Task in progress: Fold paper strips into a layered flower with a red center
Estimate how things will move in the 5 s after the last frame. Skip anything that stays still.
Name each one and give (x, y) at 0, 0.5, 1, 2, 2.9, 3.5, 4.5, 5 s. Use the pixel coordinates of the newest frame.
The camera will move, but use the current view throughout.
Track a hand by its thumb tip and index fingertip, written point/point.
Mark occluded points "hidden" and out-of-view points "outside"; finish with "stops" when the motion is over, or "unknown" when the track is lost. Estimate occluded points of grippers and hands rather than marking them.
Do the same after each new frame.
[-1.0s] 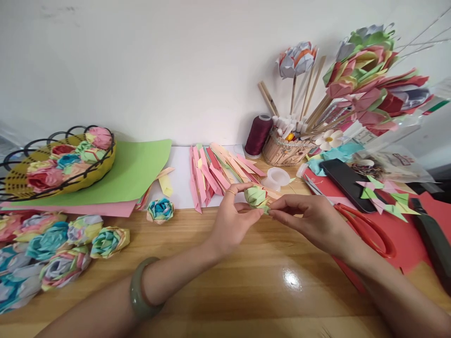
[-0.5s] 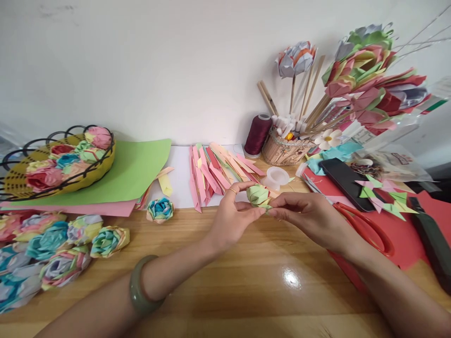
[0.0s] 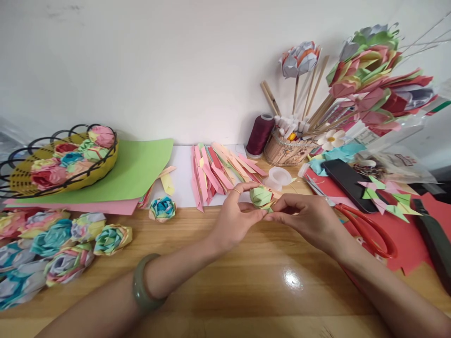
right hand: (264, 212)/(274, 219) (272, 210)/(270, 215) (271, 207)/(270, 213) (277, 205)/(268, 203) (277, 201)/(274, 205) (278, 200)/(272, 202) (278, 210)/(274, 216) (277, 213)/(274, 220)

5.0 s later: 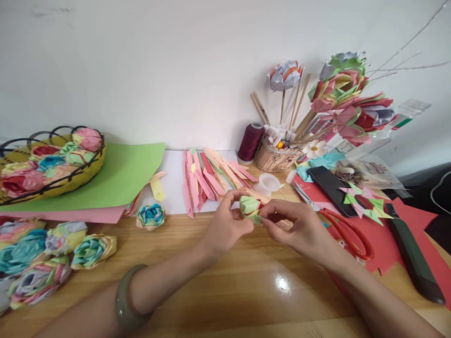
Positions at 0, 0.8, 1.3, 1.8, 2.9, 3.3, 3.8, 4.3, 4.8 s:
left hand: (254, 223)/(250, 197) (255, 222)/(249, 197) (253, 216)/(243, 195) (253, 220)/(245, 196) (263, 224)/(252, 196) (260, 222)/(253, 194) (256, 216)/(246, 194) (257, 217)/(250, 188) (262, 226)/(259, 186)
right hand: (265, 219)/(263, 225) (263, 219)/(261, 225) (261, 213)/(255, 214) (259, 217)/(262, 222) (263, 220)/(268, 225) (261, 224)/(272, 229) (262, 215)/(262, 220) (266, 214)/(259, 213) (273, 215)/(262, 216)

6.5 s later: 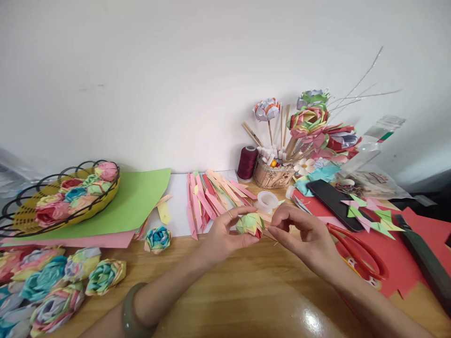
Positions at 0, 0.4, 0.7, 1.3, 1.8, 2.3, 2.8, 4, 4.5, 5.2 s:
green and yellow paper flower with red center: (250, 225) (253, 239) (257, 244) (249, 218) (249, 225) (254, 233) (252, 224) (250, 220) (251, 223) (246, 223)
left hand: (260, 239)/(257, 211) (265, 250)/(267, 221) (270, 260)/(273, 233) (253, 219)/(249, 203) (257, 227)/(247, 212) (239, 207)/(267, 227) (245, 213)/(253, 204) (252, 232)/(254, 208) (256, 237)/(257, 213) (254, 230)/(252, 210)
right hand: (270, 226)/(274, 233) (263, 234)/(260, 234) (257, 230)/(263, 240) (263, 221)/(265, 217) (262, 220)/(256, 219) (267, 224)/(257, 224) (267, 216)/(270, 221) (258, 229)/(261, 233) (265, 231)/(265, 239) (260, 227)/(257, 230)

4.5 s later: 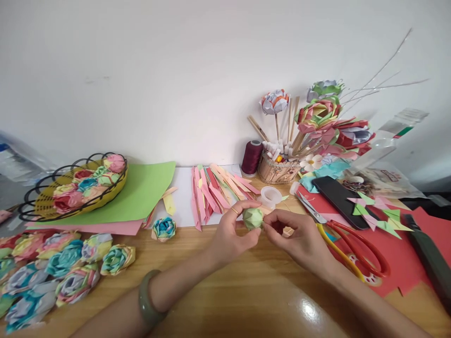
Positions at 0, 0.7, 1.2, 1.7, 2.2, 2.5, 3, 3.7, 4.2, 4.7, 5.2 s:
green and yellow paper flower with red center: (254, 218) (249, 217) (250, 219) (252, 219) (252, 218) (252, 218) (252, 216) (253, 218) (254, 219) (256, 212) (250, 209)
left hand: (258, 231)/(260, 208) (256, 224)/(255, 205) (257, 228)/(257, 207) (257, 227)/(263, 207) (256, 225)/(263, 207) (259, 228)/(266, 210) (257, 224)/(264, 206) (257, 228)/(266, 208) (259, 227)/(262, 203) (246, 203)/(261, 212) (240, 208)/(251, 193)
right hand: (267, 226)/(267, 234) (262, 221)/(259, 224) (261, 225)/(261, 227) (261, 224)/(260, 231) (261, 222)/(261, 226) (257, 228)/(262, 231) (260, 221)/(262, 227) (257, 229)/(264, 232) (256, 230)/(270, 233) (265, 226)/(264, 231) (275, 215)/(272, 215)

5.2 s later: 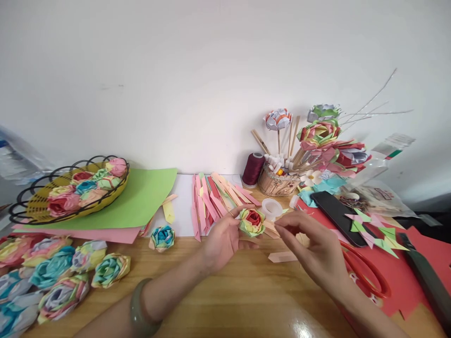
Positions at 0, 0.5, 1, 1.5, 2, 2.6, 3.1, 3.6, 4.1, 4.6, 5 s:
green and yellow paper flower with red center: (252, 222) (254, 226) (256, 227) (254, 227) (254, 236) (253, 233) (254, 237) (256, 230) (250, 230) stops
left hand: (243, 219)/(253, 205) (258, 231)/(256, 207) (258, 230)/(255, 209) (259, 236)/(257, 216) (257, 244)/(262, 227) (258, 241)/(258, 220) (263, 248)/(263, 233) (263, 240)/(259, 225) (263, 241)/(259, 220) (262, 245)/(255, 216) (260, 240)/(256, 223)
right hand: (278, 228)/(275, 228) (261, 231)/(267, 244) (266, 233)/(276, 245) (274, 226)/(281, 236) (267, 237)/(264, 238) (266, 230)/(268, 233) (263, 233)/(264, 241) (269, 224)/(269, 231) (269, 239)/(260, 236) stops

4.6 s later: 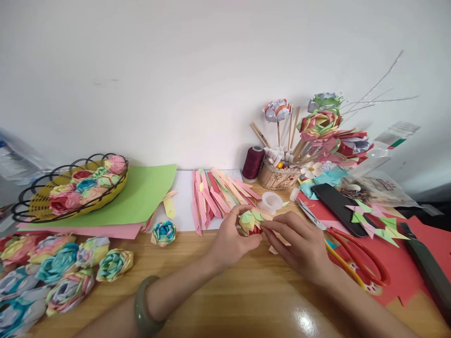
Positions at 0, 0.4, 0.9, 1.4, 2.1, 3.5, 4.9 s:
green and yellow paper flower with red center: (251, 223) (252, 222) (253, 226) (255, 240) (258, 226) (257, 227) (255, 223)
left hand: (263, 237)/(255, 209) (261, 232)/(256, 215) (262, 239)/(261, 211) (255, 216)/(270, 227) (255, 223)/(265, 210) (262, 229)/(268, 211) (257, 225)/(260, 209)
right hand: (269, 230)/(261, 226) (269, 230)/(261, 225) (267, 233)/(262, 228) (268, 237)/(264, 234) (262, 230)/(263, 236) (260, 231)/(263, 237) (263, 227)/(259, 232)

